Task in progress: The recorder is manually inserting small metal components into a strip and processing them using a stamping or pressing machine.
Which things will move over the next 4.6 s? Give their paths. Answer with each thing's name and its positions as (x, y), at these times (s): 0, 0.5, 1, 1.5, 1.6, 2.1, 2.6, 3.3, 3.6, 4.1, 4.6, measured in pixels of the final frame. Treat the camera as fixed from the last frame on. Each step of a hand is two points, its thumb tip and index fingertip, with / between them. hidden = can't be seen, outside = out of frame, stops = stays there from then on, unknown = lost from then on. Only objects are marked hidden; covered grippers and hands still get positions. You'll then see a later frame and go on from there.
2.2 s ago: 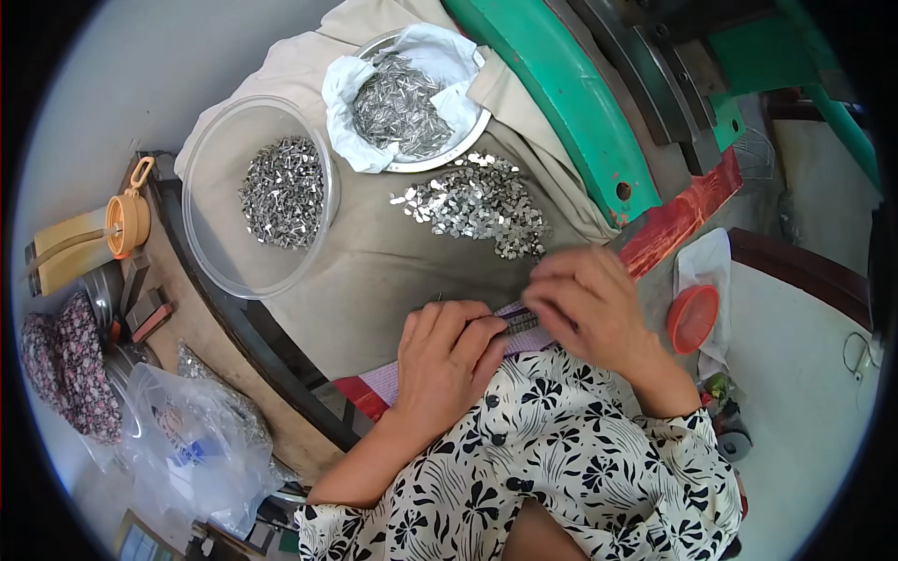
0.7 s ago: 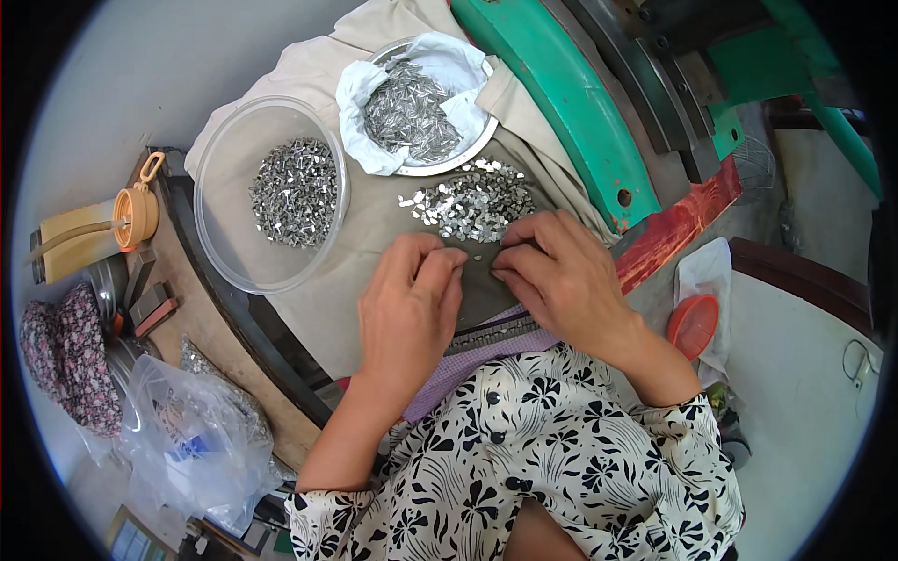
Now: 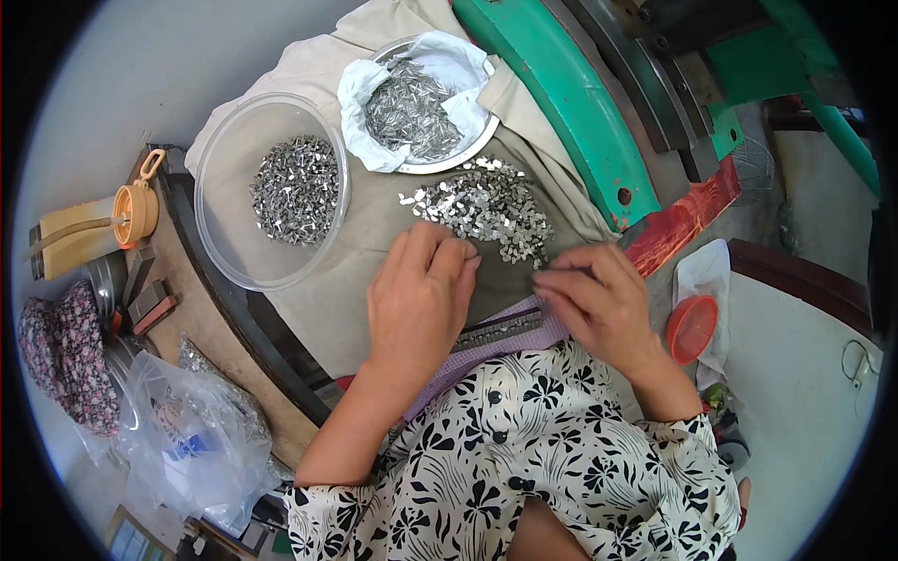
dark slotted metal strip: (497, 330) (521, 321) (526, 319) (521, 324) (524, 320) (520, 319) (499, 330) (485, 332) (465, 339) stops
left hand: (466, 265)/(464, 255) (512, 337)/(508, 327) (519, 334)/(515, 323) (510, 342)/(506, 327) (514, 338)/(514, 322) (511, 345)/(509, 324) (473, 352)/(467, 335) (457, 348)/(450, 332) (412, 344)/(405, 332) (425, 339)/(419, 329) (429, 338)/(420, 329)
right hand: (543, 295)/(543, 279) (515, 275)/(517, 263) (559, 320)/(567, 309) (538, 312)/(541, 302) (549, 315)/(553, 301) (543, 336)/(546, 324) (514, 294)/(513, 281) (532, 333)/(524, 326) (486, 323)/(479, 314) (465, 328)/(465, 320) (465, 315)/(467, 305)

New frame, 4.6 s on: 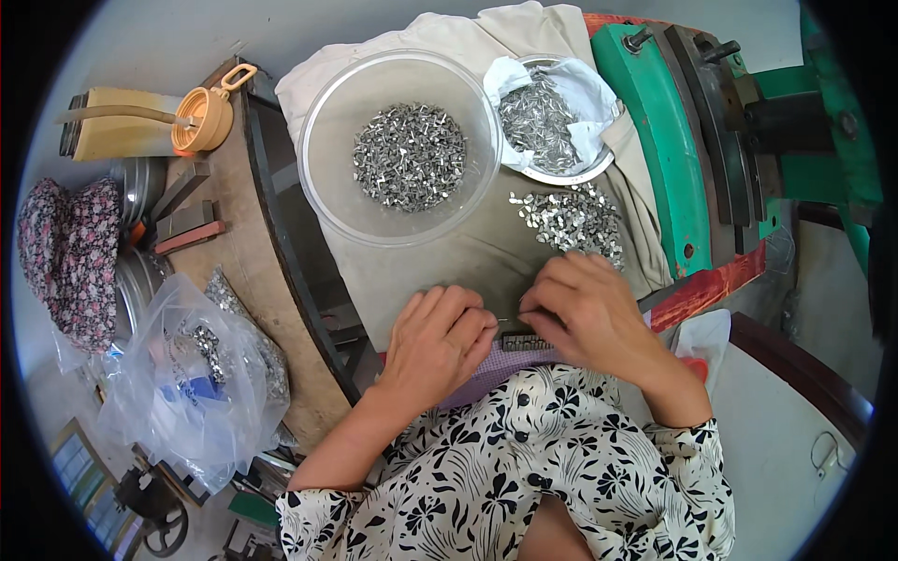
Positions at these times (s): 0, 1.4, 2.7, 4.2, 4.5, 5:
dark slotted metal strip: (525, 341) (553, 342) (539, 323) stops
left hand: (485, 333)/(483, 323) (565, 165)/(565, 159) (472, 357)/(501, 329) (556, 156)/(560, 110) (567, 134)/(561, 115) (559, 131)/(549, 130)
right hand: (529, 320)/(536, 311) (595, 341)/(597, 325) (587, 333)/(579, 315) (562, 118)/(555, 120) (580, 113)/(563, 116) (575, 113)/(552, 108)

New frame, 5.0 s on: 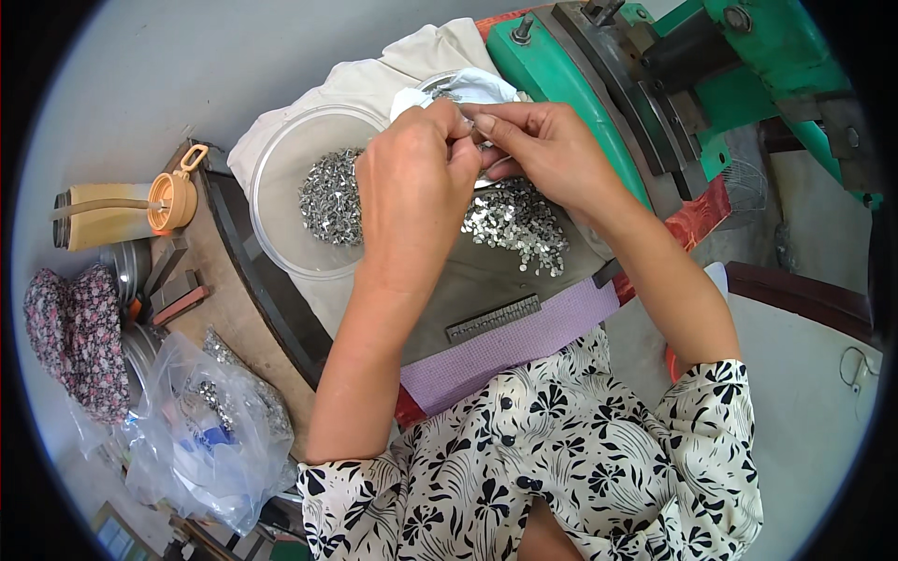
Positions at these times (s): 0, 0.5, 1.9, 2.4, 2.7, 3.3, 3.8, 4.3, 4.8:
dark slotted metal strip: (494, 318) (494, 318) (465, 331) (461, 334) (463, 333) (466, 332) (453, 327) (453, 327) (473, 326)
bunch of thin metal pins: (473, 126) (465, 111) (450, 325) (445, 329) (449, 328) (452, 326) (453, 327) (476, 314) (460, 317)
left hand: (460, 141)/(451, 142) (461, 124)/(454, 122) (458, 350)/(446, 330) (457, 350)/(449, 336) (456, 350)/(450, 336) (454, 348)/(448, 330) outside (564, 424)/(580, 395) (446, 335)/(439, 335)
right hand: (475, 119)/(457, 120) (464, 98)/(465, 122) (458, 325)/(464, 314) (457, 331)/(459, 316) (459, 332)/(460, 315) (463, 328)/(467, 315) (466, 333)/(473, 317) (487, 318)/(484, 306) (479, 321)/(481, 309)

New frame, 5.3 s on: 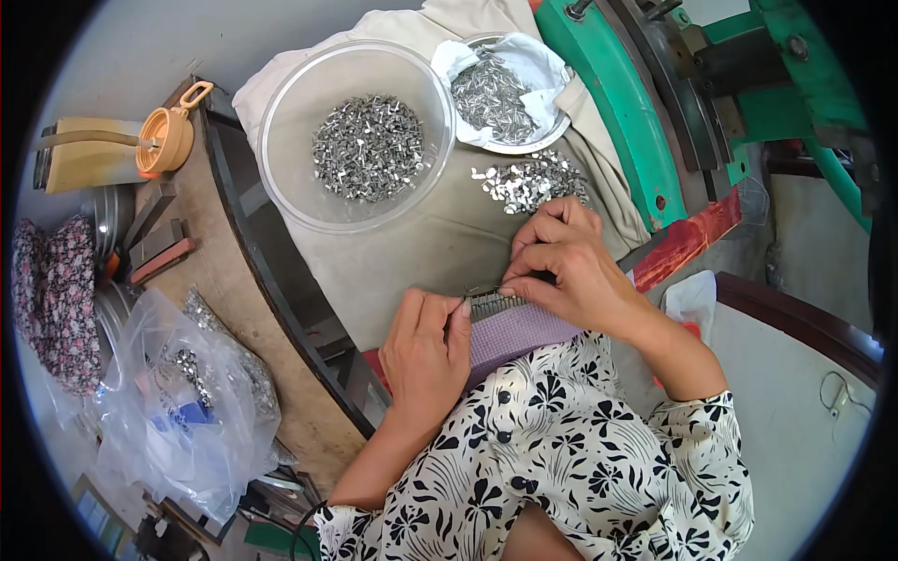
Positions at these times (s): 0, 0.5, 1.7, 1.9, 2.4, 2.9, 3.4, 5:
bunch of thin metal pins: (491, 293) (492, 292) (492, 292) (496, 289) (485, 297) (494, 292) (501, 291) (470, 296)
right hand: (512, 293)/(517, 281) (508, 277)/(518, 261) (521, 264)/(530, 249) (516, 282)/(521, 269) (506, 299)/(510, 283) (519, 296)/(521, 281) (525, 294)/(532, 277) (487, 299)/(490, 285)

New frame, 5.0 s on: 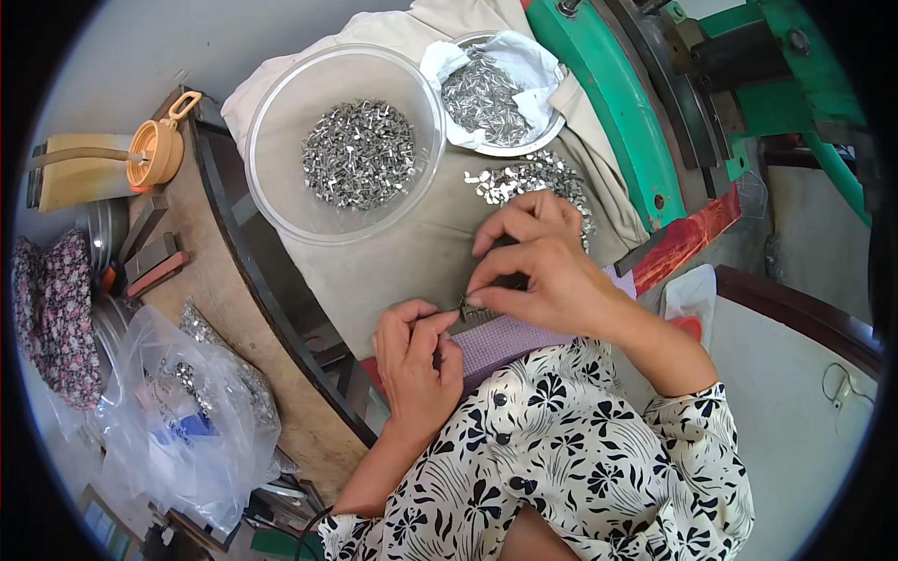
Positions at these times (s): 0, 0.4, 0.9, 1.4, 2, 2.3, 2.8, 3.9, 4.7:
dark slotted metal strip: (478, 314) (501, 303) stops
bunch of thin metal pins: (466, 303) (504, 296) stops
left hand: (443, 343)/(447, 315) (437, 342)/(442, 314) (437, 342)/(442, 312) (435, 342)/(443, 312) (435, 342)/(444, 311) (432, 341)/(433, 310) (436, 334)/(432, 307) (460, 339)/(439, 314) (443, 321)/(448, 298)
right hand: (483, 305)/(485, 291) (544, 288)/(549, 278) (531, 292)/(537, 283) (532, 297)/(537, 282) (549, 303)/(550, 288) (538, 318)/(540, 310) (539, 306)/(540, 298) (560, 279)/(550, 268) (537, 272)/(535, 261)

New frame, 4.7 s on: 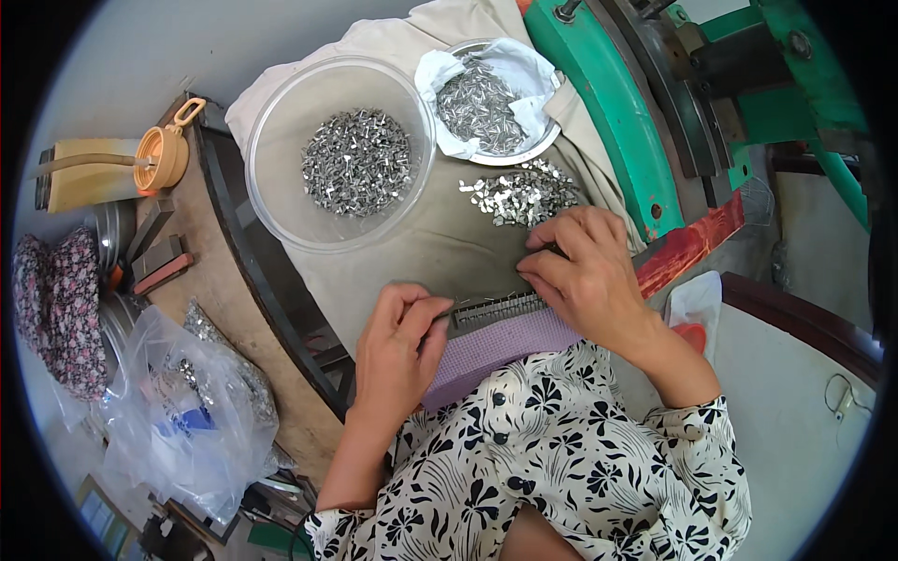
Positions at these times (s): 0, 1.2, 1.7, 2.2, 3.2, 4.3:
dark slotted metal strip: (497, 309) (502, 308) (500, 317) (489, 333) (491, 319) (493, 323)
left hand: (439, 325)/(444, 303) (453, 339)/(442, 312) (451, 347)/(442, 326) (451, 360)/(438, 338) (444, 351)/(431, 329) (451, 354)/(440, 334)
right hand: (533, 279)/(531, 269) (562, 310)/(557, 299) (556, 323)/(554, 300) (488, 308)/(477, 289) (550, 303)/(552, 292) (526, 302)/(521, 290)

